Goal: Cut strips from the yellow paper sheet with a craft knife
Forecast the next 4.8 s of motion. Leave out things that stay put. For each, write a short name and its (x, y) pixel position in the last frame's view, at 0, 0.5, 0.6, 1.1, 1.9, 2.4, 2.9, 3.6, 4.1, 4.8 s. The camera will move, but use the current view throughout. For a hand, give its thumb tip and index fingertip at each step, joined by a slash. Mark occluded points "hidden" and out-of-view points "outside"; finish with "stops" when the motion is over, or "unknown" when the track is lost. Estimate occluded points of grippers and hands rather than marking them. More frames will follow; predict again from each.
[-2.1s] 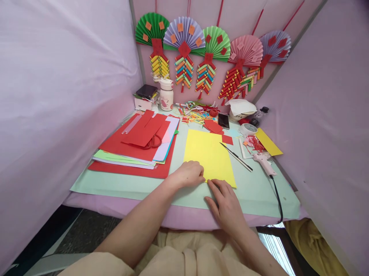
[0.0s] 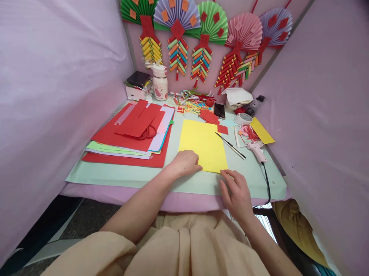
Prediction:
left hand: (200, 167)/(194, 168) (213, 169)/(208, 169) (214, 170)/(208, 168) (213, 169)/(208, 168) (213, 169)/(208, 168) (217, 169)/(209, 166) stops
right hand: (221, 183)/(218, 171) (219, 187)/(217, 172) (219, 187)/(217, 172) (217, 185)/(216, 171) (228, 185)/(226, 173) (225, 184)/(223, 173) (225, 184)/(222, 173) (235, 181)/(231, 171) (228, 181)/(220, 170) (231, 181)/(220, 174)

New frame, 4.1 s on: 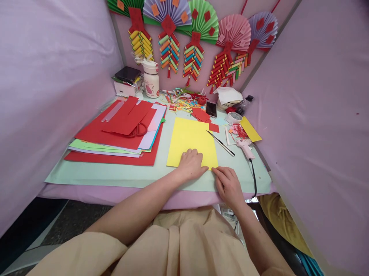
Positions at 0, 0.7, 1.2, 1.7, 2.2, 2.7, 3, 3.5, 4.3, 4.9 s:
left hand: (207, 166)/(200, 164) (207, 166)/(200, 164) (207, 166)/(200, 164) (206, 166)/(200, 164) (197, 171)/(193, 165) (194, 167)/(191, 166) (193, 166)/(191, 166) (193, 165)/(191, 166) (189, 166)/(185, 165) (187, 163)/(184, 164)
right hand: (218, 177)/(211, 167) (221, 177)/(210, 171) (222, 177)/(214, 172) (232, 177)/(224, 173) (209, 182)/(205, 170) (201, 183)/(198, 170) (200, 182)/(197, 169) (198, 181)/(196, 169) (199, 176)/(196, 164) (193, 176)/(191, 164)

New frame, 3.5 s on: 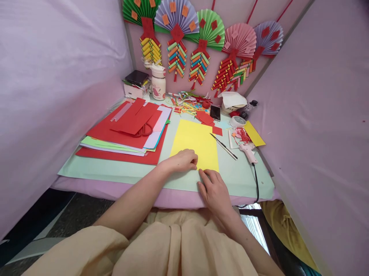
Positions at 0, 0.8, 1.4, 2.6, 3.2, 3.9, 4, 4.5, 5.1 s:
left hand: (195, 167)/(193, 167) (191, 167)/(187, 165) (189, 164)/(186, 165) (181, 163)/(179, 164) (180, 164)/(178, 165) stops
right hand: (200, 182)/(198, 170) (201, 177)/(198, 165) (195, 177)/(193, 165) (190, 176)/(189, 164) (190, 176)/(188, 165) (188, 174)/(186, 164) (185, 174)/(183, 164) stops

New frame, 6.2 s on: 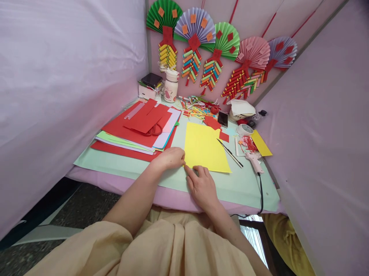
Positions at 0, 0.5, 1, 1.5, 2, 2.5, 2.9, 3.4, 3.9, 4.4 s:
left hand: (183, 162)/(181, 164) (182, 162)/(181, 163) (182, 162)/(180, 163) (186, 158)/(184, 161) (196, 176)/(201, 172) (201, 177)/(202, 172) (194, 174)/(193, 173) (181, 170)/(180, 170) (185, 172)/(189, 170) (187, 180)/(193, 174)
right hand: (189, 176)/(185, 166) (188, 176)/(185, 166) (189, 176)/(184, 166) (202, 175)/(195, 164) (214, 180)/(205, 171) (213, 178)/(205, 172) (213, 178)/(206, 173) (213, 178)/(206, 172) (213, 177)/(206, 171) (209, 179)/(201, 172)

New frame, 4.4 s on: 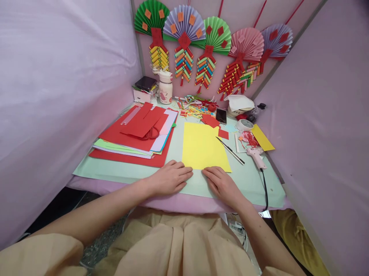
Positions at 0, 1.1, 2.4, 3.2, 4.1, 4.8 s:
left hand: (187, 182)/(193, 175) (199, 182)/(204, 170) (199, 180)/(202, 173) (212, 177)/(212, 173) (213, 176)/(215, 173) (215, 177)/(218, 173)
right hand: (209, 180)/(201, 172) (223, 177)/(213, 169) (227, 179)/(216, 173) (232, 178)/(220, 172) (240, 179)/(228, 173) (230, 177)/(221, 172)

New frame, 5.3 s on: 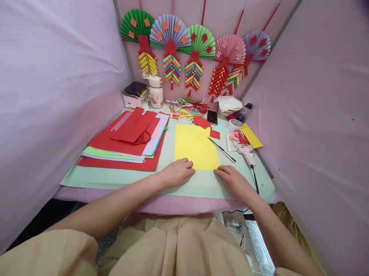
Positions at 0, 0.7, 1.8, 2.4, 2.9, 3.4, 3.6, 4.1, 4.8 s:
slim craft knife: (222, 150) (222, 150) (222, 150) (222, 150) (220, 148) (222, 165) (225, 175) (225, 180) (225, 184)
left hand: (193, 173)/(190, 176) (176, 172)/(174, 176) (180, 172)/(178, 174) (174, 173)/(170, 176) (216, 189)/(214, 166) (210, 193)/(207, 167) stops
right hand: (224, 176)/(213, 172) (222, 175)/(212, 172) (222, 174)/(213, 173) (232, 176)/(223, 174) (227, 156)/(225, 150) (234, 174)/(228, 166) (238, 187)/(230, 177) (240, 193)/(229, 182) (242, 199)/(228, 187)

